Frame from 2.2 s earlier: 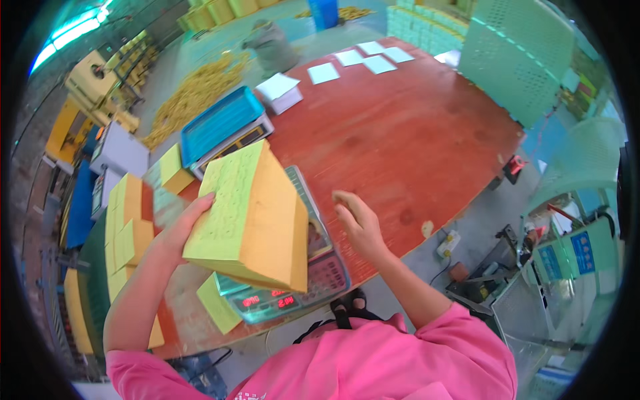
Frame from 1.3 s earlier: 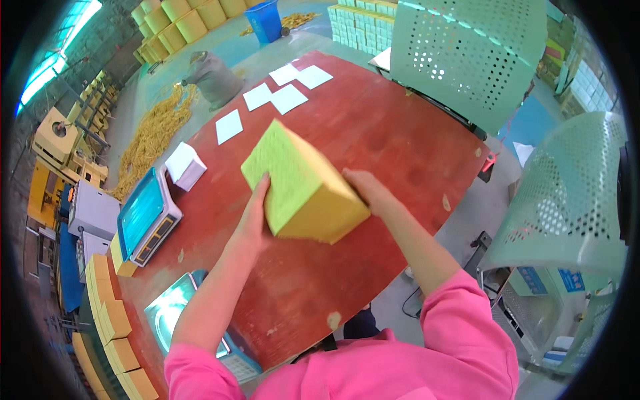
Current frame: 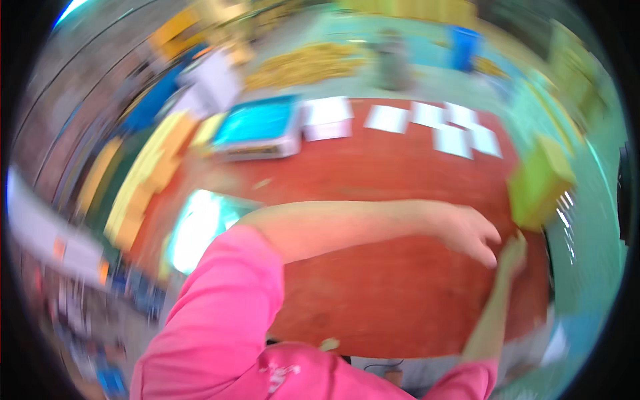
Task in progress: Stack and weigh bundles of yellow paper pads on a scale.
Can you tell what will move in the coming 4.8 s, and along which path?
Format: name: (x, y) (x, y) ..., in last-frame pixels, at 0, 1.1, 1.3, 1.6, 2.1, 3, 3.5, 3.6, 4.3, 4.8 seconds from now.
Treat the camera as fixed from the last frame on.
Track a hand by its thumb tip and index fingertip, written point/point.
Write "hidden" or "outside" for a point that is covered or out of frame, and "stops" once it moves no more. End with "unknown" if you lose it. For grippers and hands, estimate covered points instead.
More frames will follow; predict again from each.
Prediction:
thick yellow paper bundle: (159, 173) (159, 173) (159, 173) (164, 175) (175, 190) (142, 261) (180, 227) (189, 227) (188, 233) (188, 233)
thick yellow paper bundle: (207, 134) (207, 134) (207, 134) (207, 134) (207, 134) (207, 134) (207, 134) (207, 134) (207, 134) (222, 135)
left hand: (491, 263)/(491, 238) (124, 250)/(132, 249) (126, 229)/(134, 226) (155, 167)/(157, 159) (172, 177)/(173, 168) (132, 266)/(141, 259) (184, 236)/(197, 236) (194, 237)/(203, 237) (169, 176)/(178, 175) (231, 134)/(222, 119)
right hand: (513, 237)/(519, 232) (158, 291)/(153, 277) (156, 282)/(150, 268) (161, 275)/(158, 265) (162, 272)/(160, 264) (138, 289)/(144, 273) (158, 248)/(158, 229) (168, 244)/(168, 224) (150, 277)/(144, 262) (155, 274)/(159, 262)

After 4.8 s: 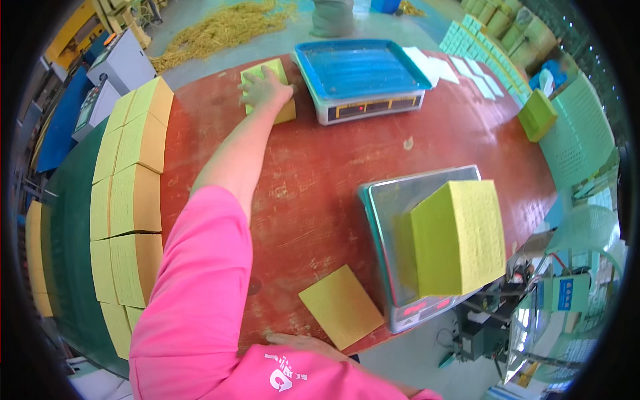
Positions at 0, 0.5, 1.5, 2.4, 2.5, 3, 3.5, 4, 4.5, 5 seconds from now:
thick yellow paper bundle: (270, 92) (260, 215) (258, 371) (501, 229) (504, 228) (509, 238) (509, 238) (483, 195) (486, 209) (486, 209)
left hand: (298, 86)/(264, 67) (254, 243)/(258, 190) (273, 384)/(256, 375) (508, 200)/(469, 184) (506, 201)/(466, 184) (512, 213)/(465, 193) (485, 196)/(451, 184) (428, 182)/(432, 165) (313, 303)/(297, 272) (272, 345)/(249, 340)
right hand: (286, 357)/(272, 338) (290, 357)/(279, 347) (288, 379)/(281, 351) (521, 197)/(492, 202) (521, 196)/(490, 206) (517, 200)/(487, 206) (511, 213)/(484, 214) (493, 172)/(465, 148) (491, 210)/(493, 186) (481, 247)/(482, 233)

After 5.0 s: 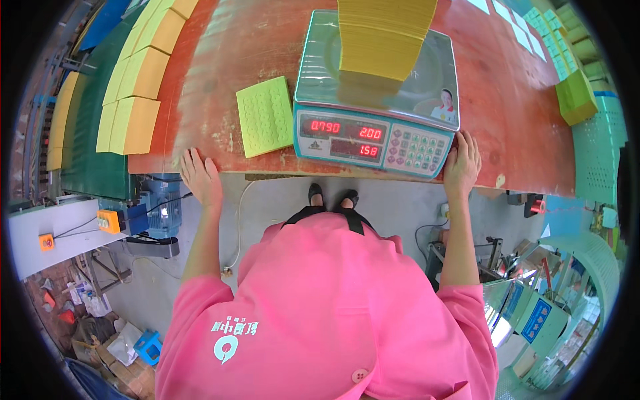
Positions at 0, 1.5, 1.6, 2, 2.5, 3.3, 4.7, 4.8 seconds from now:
thin yellow paper pad: (265, 116) (265, 116) (265, 116) (259, 152) (246, 159) (239, 131) outside outside
left hand: (208, 159)/(193, 148) (229, 184)/(223, 172) (223, 184)/(214, 174) (239, 183)/(240, 185) (222, 176)/(216, 159) (217, 150)/(218, 140) outside outside
right hand: (456, 150)/(461, 134) (413, 185)/(407, 171) (385, 196)/(377, 184) (279, 183)/(273, 179) (277, 158)/(270, 146) (272, 160)/(273, 150) outside outside

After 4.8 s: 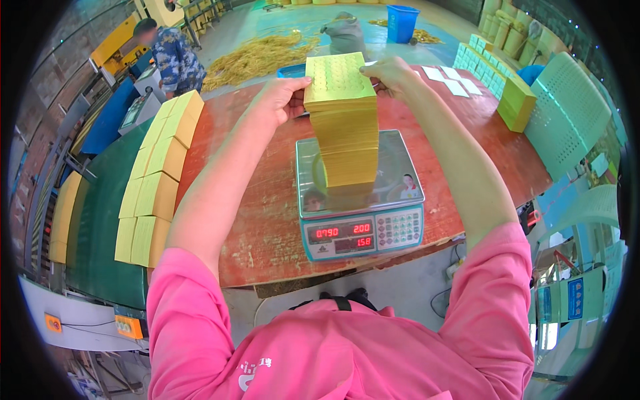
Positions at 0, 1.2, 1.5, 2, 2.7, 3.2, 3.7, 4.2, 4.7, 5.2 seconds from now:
left hand: (309, 78)/(312, 83) (289, 67)/(315, 76) (289, 71)/(329, 73) unknown
right hand: (358, 71)/(362, 77) (378, 58)/(371, 62) (368, 62)/(354, 67) (373, 65)/(360, 71) (461, 178)/(467, 168) (463, 202)/(468, 190) (469, 205)/(472, 197) (477, 187)/(472, 180) (245, 263)/(240, 252) (249, 264)/(243, 255)

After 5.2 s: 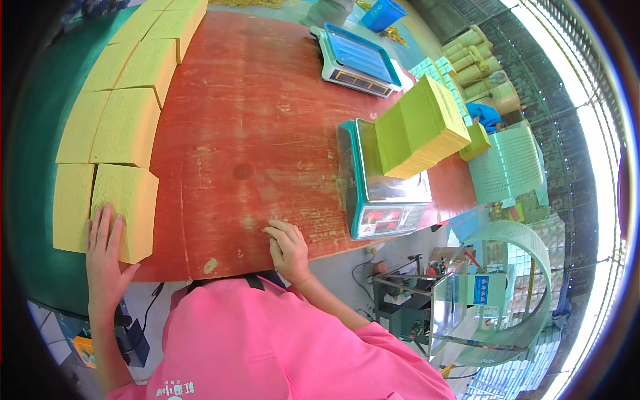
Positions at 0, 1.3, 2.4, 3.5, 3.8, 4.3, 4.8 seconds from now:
thin yellow paper pad: (117, 205) (117, 205) (116, 203) (278, 211) (287, 217) (471, 104) (448, 105)
left hand: (127, 264)/(115, 216) (204, 243)/(209, 187) (112, 256)/(109, 238) (256, 224)/(255, 211) (265, 229)/(263, 225) (452, 89)/(441, 92) (430, 90)/(421, 94)
right hand: (274, 240)/(270, 230) (285, 254)/(281, 246) (285, 258)/(280, 256) (307, 234)/(303, 218) (313, 231)/(310, 218) (482, 110)/(474, 101) (455, 104)/(451, 103)

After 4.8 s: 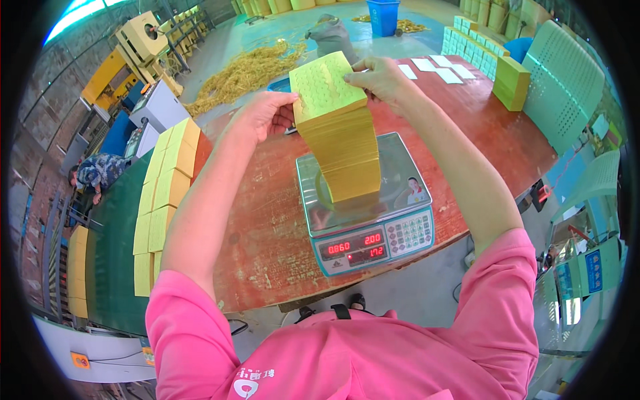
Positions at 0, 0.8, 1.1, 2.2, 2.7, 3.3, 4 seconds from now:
loose yellow paper sheet: hidden hidden hidden hidden (324, 84) (260, 91) (153, 251)
left hand: (299, 95)/(298, 105) (266, 112)/(274, 131) (240, 238)/(233, 232) (251, 222)/(249, 208) (313, 121)/(314, 107) (218, 104)/(221, 102) (142, 269)/(140, 264)
right hand: (343, 78)/(348, 78) (384, 93)/(385, 87) (448, 172)/(452, 162) (452, 200)/(454, 189) (449, 204)/(450, 195) (445, 209)/(443, 203) (463, 199)/(462, 187)

